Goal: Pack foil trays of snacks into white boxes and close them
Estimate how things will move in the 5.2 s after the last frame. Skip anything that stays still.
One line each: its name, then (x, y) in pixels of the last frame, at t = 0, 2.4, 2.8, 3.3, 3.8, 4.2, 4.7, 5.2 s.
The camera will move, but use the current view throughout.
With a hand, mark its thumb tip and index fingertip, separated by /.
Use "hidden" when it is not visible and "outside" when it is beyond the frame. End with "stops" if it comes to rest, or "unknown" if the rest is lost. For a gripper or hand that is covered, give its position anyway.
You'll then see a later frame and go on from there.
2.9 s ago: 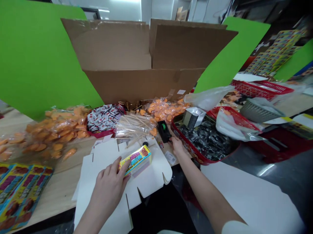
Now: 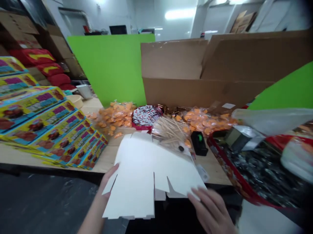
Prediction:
colorful snack box with white interior: (149, 170) (173, 173) (180, 173) (173, 165) (172, 168) (169, 166) (171, 161) (170, 162)

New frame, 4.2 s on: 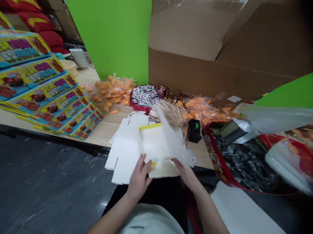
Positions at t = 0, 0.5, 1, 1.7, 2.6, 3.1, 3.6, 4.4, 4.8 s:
colorful snack box with white interior: (160, 146) (164, 142) (162, 143) (148, 144) (150, 147) (157, 146) (154, 145) (154, 145) (152, 148)
wrapped wooden skewer: hidden hidden hidden hidden (158, 147) (171, 140) stops
foil tray: hidden hidden hidden hidden hidden hidden (248, 125) (158, 153) (144, 149)
left hand: (149, 172)/(152, 163) (154, 162)/(155, 157) (156, 162)/(153, 162) (150, 171)/(162, 157) (155, 168)/(156, 151) (169, 165)/(171, 157) (162, 153)/(160, 150) (155, 166)/(164, 167) (143, 164)/(148, 158)

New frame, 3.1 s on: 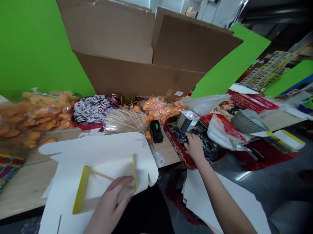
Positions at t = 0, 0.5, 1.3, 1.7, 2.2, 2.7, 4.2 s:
colorful snack box with white interior: (108, 179) (106, 176) (106, 176) (110, 176) (111, 177) (110, 176) (116, 174)
foil tray: hidden (189, 117) (115, 185) (103, 183) (101, 183) (99, 183) (105, 182)
wrapped orange snack: hidden hidden hidden (153, 131) (153, 130) (153, 129) (126, 175)
left hand: (132, 191)/(133, 177) (124, 176)/(122, 173) (110, 208)/(122, 201) (100, 207)/(106, 193) (111, 208)/(108, 195) (114, 206)/(113, 189) (101, 209)/(107, 199)
right hand: (184, 145)/(181, 136) (183, 114)/(183, 116) (152, 140)/(148, 134) (155, 135)/(152, 130) (154, 145)/(152, 135) (156, 132)/(151, 126) (136, 188)/(124, 177)

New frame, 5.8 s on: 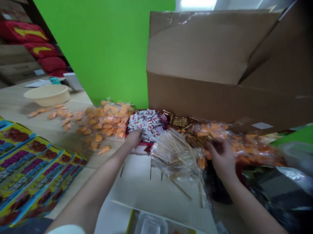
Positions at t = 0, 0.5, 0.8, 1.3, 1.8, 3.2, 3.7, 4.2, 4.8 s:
colorful snack box with white interior: (164, 211) (164, 211) (164, 211) (164, 211) (164, 211) outside (164, 226) (160, 231) (158, 224)
gold foil packet: (198, 140) (184, 168) (173, 189) outside outside stops
red patterned sachet: hidden hidden (140, 132) (121, 127) hidden (152, 233) stops
white and red sachet: hidden hidden hidden (118, 138) hidden hidden hidden outside outside
left hand: (143, 137)/(144, 133) (140, 137)/(139, 136) (139, 131)/(138, 131) (116, 134)/(118, 136) outside outside unknown

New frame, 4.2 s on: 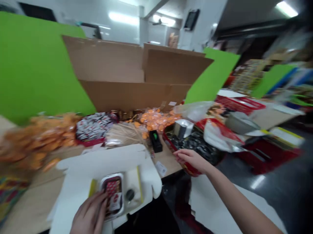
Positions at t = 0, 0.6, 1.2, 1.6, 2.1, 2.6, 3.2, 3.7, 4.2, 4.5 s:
wrapped orange snack: hidden hidden hidden hidden (109, 116) (127, 122) (119, 124) (75, 140) (40, 221) (93, 208)
bunch of wrapped orange snacks: hidden hidden (138, 121) (136, 118) (137, 115) (147, 116) (147, 116) hidden hidden hidden
gold foil packet: hidden hidden hidden hidden hidden hidden hidden (135, 121) (158, 168) (134, 178)
left hand: (98, 208)/(101, 196) (68, 200)/(69, 194) (97, 137)/(95, 136) (107, 124)/(105, 116) (114, 117)/(115, 115) (131, 116)/(131, 118) (125, 116)/(122, 120) (77, 125)/(79, 127) (43, 207)/(36, 194) (88, 203)/(82, 186)
right hand: (176, 154)/(172, 155) (138, 129)/(135, 124) (135, 128)/(134, 123) (136, 111)/(137, 113) (136, 104)/(135, 107) (147, 109)/(148, 107) (144, 127)/(144, 127) (140, 121)/(139, 120) (158, 180)/(155, 170) (143, 183)/(136, 176)

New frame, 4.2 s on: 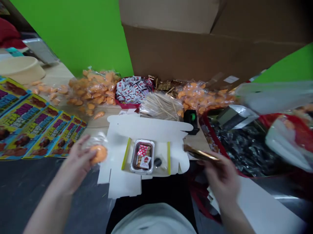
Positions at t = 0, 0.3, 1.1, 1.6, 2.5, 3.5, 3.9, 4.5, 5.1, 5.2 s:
colorful snack box with white interior: (148, 153) (148, 153) (148, 153) (148, 153) (148, 153) (149, 167) (145, 147) stops
wrapped orange snack: (98, 152) (130, 159) (158, 158) (158, 158) (159, 155) hidden hidden hidden hidden hidden
gold foil packet: (201, 154) (172, 154) hidden hidden hidden hidden hidden hidden hidden hidden
small wrapped orange snack: (99, 115) (99, 115) (99, 115) (109, 125) (141, 154) hidden hidden hidden hidden hidden
left hand: (100, 147)/(94, 135) (131, 158)/(124, 141) (106, 149)/(102, 140) unknown
right hand: (198, 166)/(195, 155) (180, 162)/(174, 153) (196, 165)/(196, 153) (189, 164)/(186, 156) (167, 164)/(163, 156) (171, 181)/(169, 163) (167, 162)/(165, 147) (169, 131)/(165, 135) (169, 152)/(165, 141) (168, 152)/(165, 141)

